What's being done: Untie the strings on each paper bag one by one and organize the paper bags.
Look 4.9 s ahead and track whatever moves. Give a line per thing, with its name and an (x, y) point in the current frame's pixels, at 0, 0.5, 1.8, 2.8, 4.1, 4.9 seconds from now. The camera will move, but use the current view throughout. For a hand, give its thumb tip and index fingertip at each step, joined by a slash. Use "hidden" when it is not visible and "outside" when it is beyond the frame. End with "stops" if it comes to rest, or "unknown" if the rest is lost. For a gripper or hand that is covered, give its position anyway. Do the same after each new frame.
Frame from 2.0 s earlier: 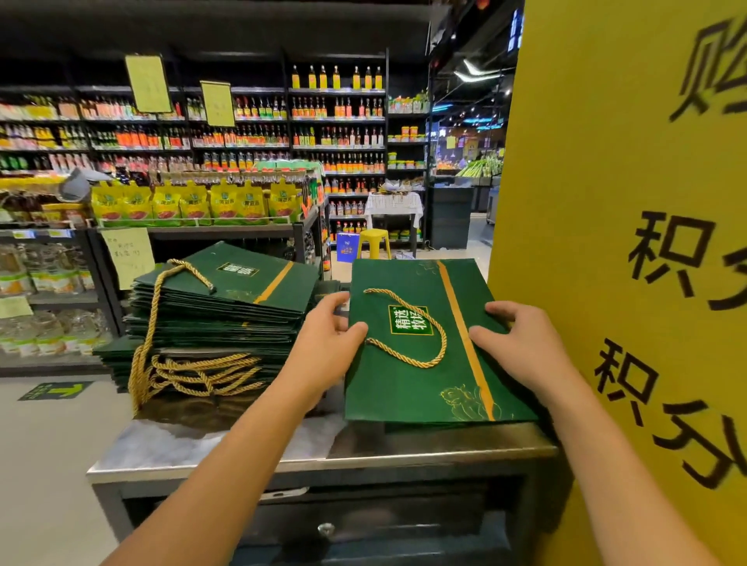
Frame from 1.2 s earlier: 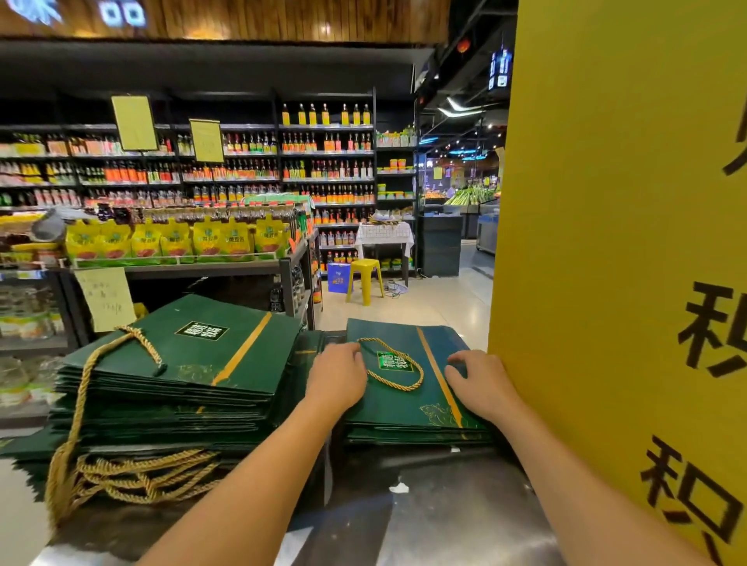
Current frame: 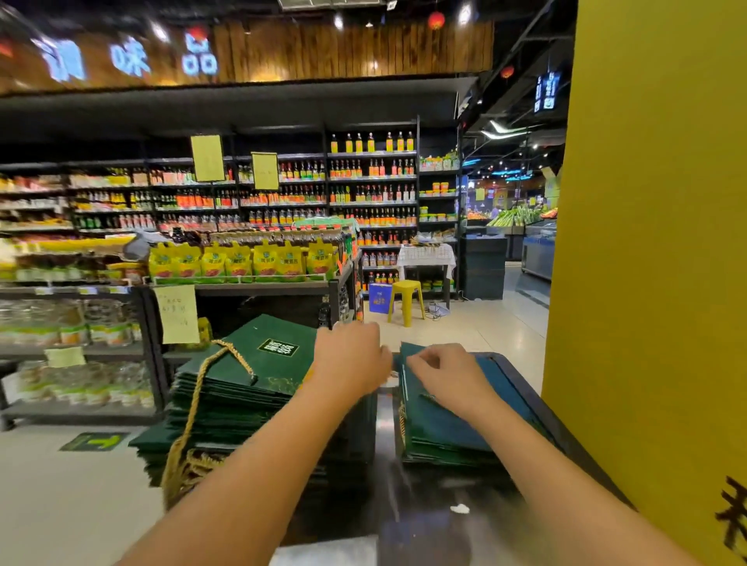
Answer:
green paper bag with gold rope handles: (263, 356) (278, 362) (490, 487) (488, 491) (500, 535) outside
left hand: (382, 342)/(368, 341) (206, 358)/(183, 388) (410, 554)/(398, 529) (407, 535)/(402, 497) outside (401, 508)/(408, 497)
right hand: (412, 358)/(420, 379) (321, 386)/(347, 396) (603, 559)/(609, 530) outside (510, 554)/(507, 564) (440, 483)/(437, 474)

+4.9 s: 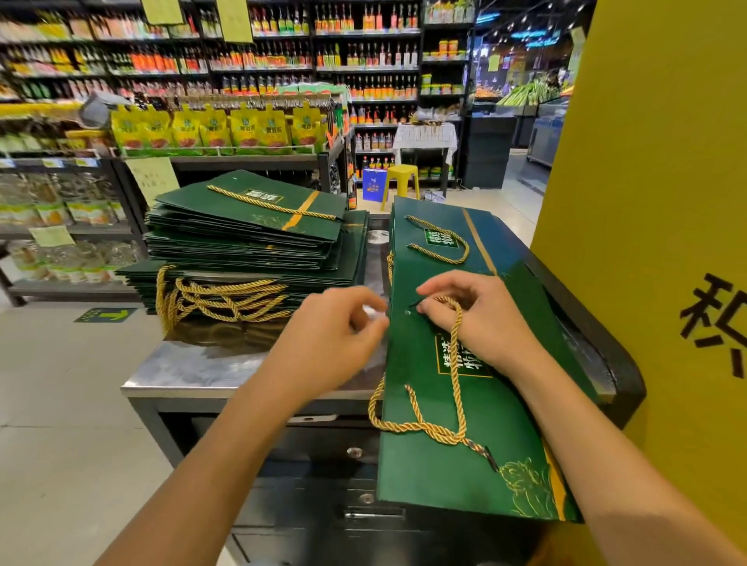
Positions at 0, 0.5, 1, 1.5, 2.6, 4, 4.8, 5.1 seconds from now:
green paper bag with gold rope handles: (479, 385) (479, 385) (477, 371) (476, 365) (475, 370) (452, 306) (479, 286) (475, 334)
left hand: (383, 319)/(390, 313) (385, 314)/(394, 298) (400, 310)/(403, 289) (402, 312)/(406, 297) (377, 289)/(377, 299) (347, 260)/(357, 266) (342, 285)/(376, 254) (384, 345)/(385, 317)
right hand: (421, 305)/(418, 296) (422, 308)/(417, 306) (421, 305)/(416, 299) (423, 309)/(404, 298) (442, 323)/(409, 300) (516, 270)/(522, 289) (556, 260)/(543, 258) (518, 322)/(517, 301)

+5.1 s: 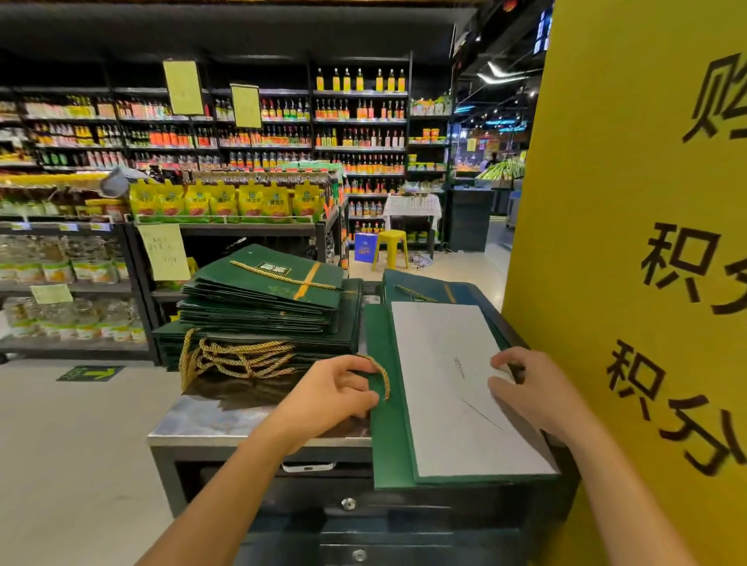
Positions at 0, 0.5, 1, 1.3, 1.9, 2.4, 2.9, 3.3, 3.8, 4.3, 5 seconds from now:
green paper bag with gold rope handles: (453, 387) (455, 392) (453, 399) (456, 405) (452, 417) (456, 430) stops
left hand: (377, 397)/(377, 373) (378, 405)/(377, 380) (377, 410)/(379, 384) (384, 405)/(384, 386) (379, 386)/(380, 375) (384, 389)/(375, 373) (379, 391)/(372, 374) (374, 391)/(372, 371) (365, 386)/(376, 365) (387, 381)/(378, 356) (382, 371)/(384, 373)
right hand: (489, 378)/(488, 359) (376, 379)/(383, 382) (456, 332)/(449, 344) (448, 358)/(449, 338) (427, 374)/(426, 378) (415, 365)/(415, 362) (397, 367)/(392, 362) (396, 372)/(390, 369) (398, 370)/(392, 366) (396, 374)/(382, 337) (393, 376)/(379, 365)

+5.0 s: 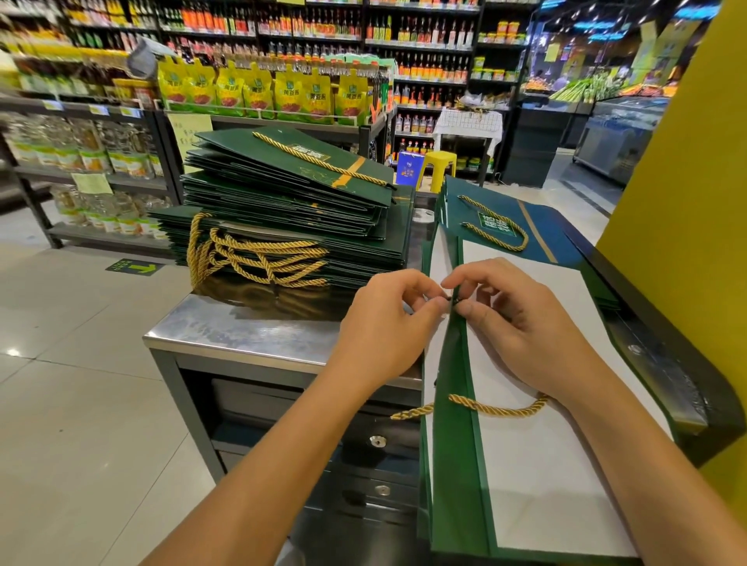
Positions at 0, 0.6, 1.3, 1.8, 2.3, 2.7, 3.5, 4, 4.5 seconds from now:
green paper bag with gold rope handles: (535, 391) (531, 385) (534, 385) (522, 370) (515, 374) (517, 374) (614, 165) (581, 257) (528, 335)
left hand: (441, 296)/(445, 300) (403, 303)/(429, 303) (433, 313)/(415, 293) (426, 321)/(429, 285) (423, 319)/(426, 282) (418, 314)/(427, 289) (440, 146)/(447, 155) (413, 212)/(436, 203) (443, 303)/(439, 308)
right hand: (457, 305)/(443, 287) (470, 293)/(461, 270) (449, 405)/(450, 392) (485, 338)/(484, 347) (460, 288)/(464, 287) (482, 280)/(487, 279) outside outside/(720, 247) (583, 339)/(597, 315)

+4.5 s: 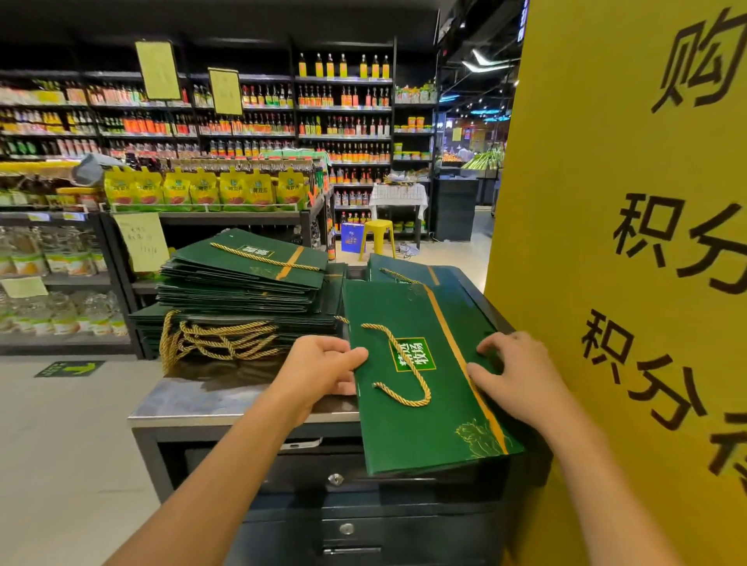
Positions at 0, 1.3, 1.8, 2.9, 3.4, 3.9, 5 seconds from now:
green paper bag with gold rope handles: (430, 368) (420, 376) (424, 377) (426, 367) (435, 281) (424, 266) (421, 286)
left hand: (366, 354)/(365, 358) (364, 363)/(363, 372) (372, 356)/(368, 354) (352, 353)/(347, 328) (399, 303)/(390, 262) (410, 281)/(390, 266) (413, 291)/(407, 276)
right hand: (466, 364)/(476, 346) (374, 387)/(379, 368) (392, 373)/(391, 379) (461, 370)/(480, 339) (459, 295)/(482, 269) (444, 282)/(453, 273) (422, 294)/(424, 281)

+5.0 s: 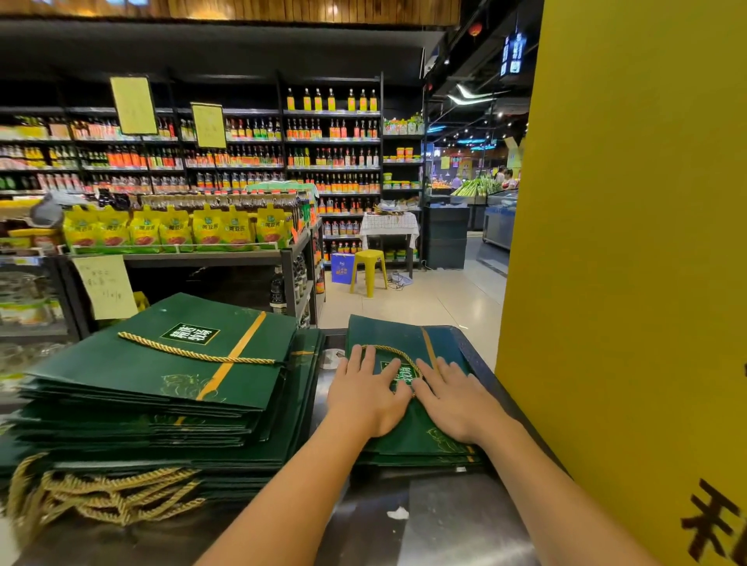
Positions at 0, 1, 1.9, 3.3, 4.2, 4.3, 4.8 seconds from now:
green paper bag with gold rope handles: (173, 349) (183, 353) (325, 370) (400, 497) (406, 520) (406, 525) (417, 539)
left hand: (404, 378)/(396, 352) (98, 363)/(45, 406) (182, 412)/(165, 396) outside/(280, 565) outside outside outside
right hand: (416, 379)/(418, 356) (225, 385)/(280, 406) (416, 412)/(410, 384) (465, 441)/(465, 405) (429, 475)/(425, 479) (405, 518)/(403, 524) outside

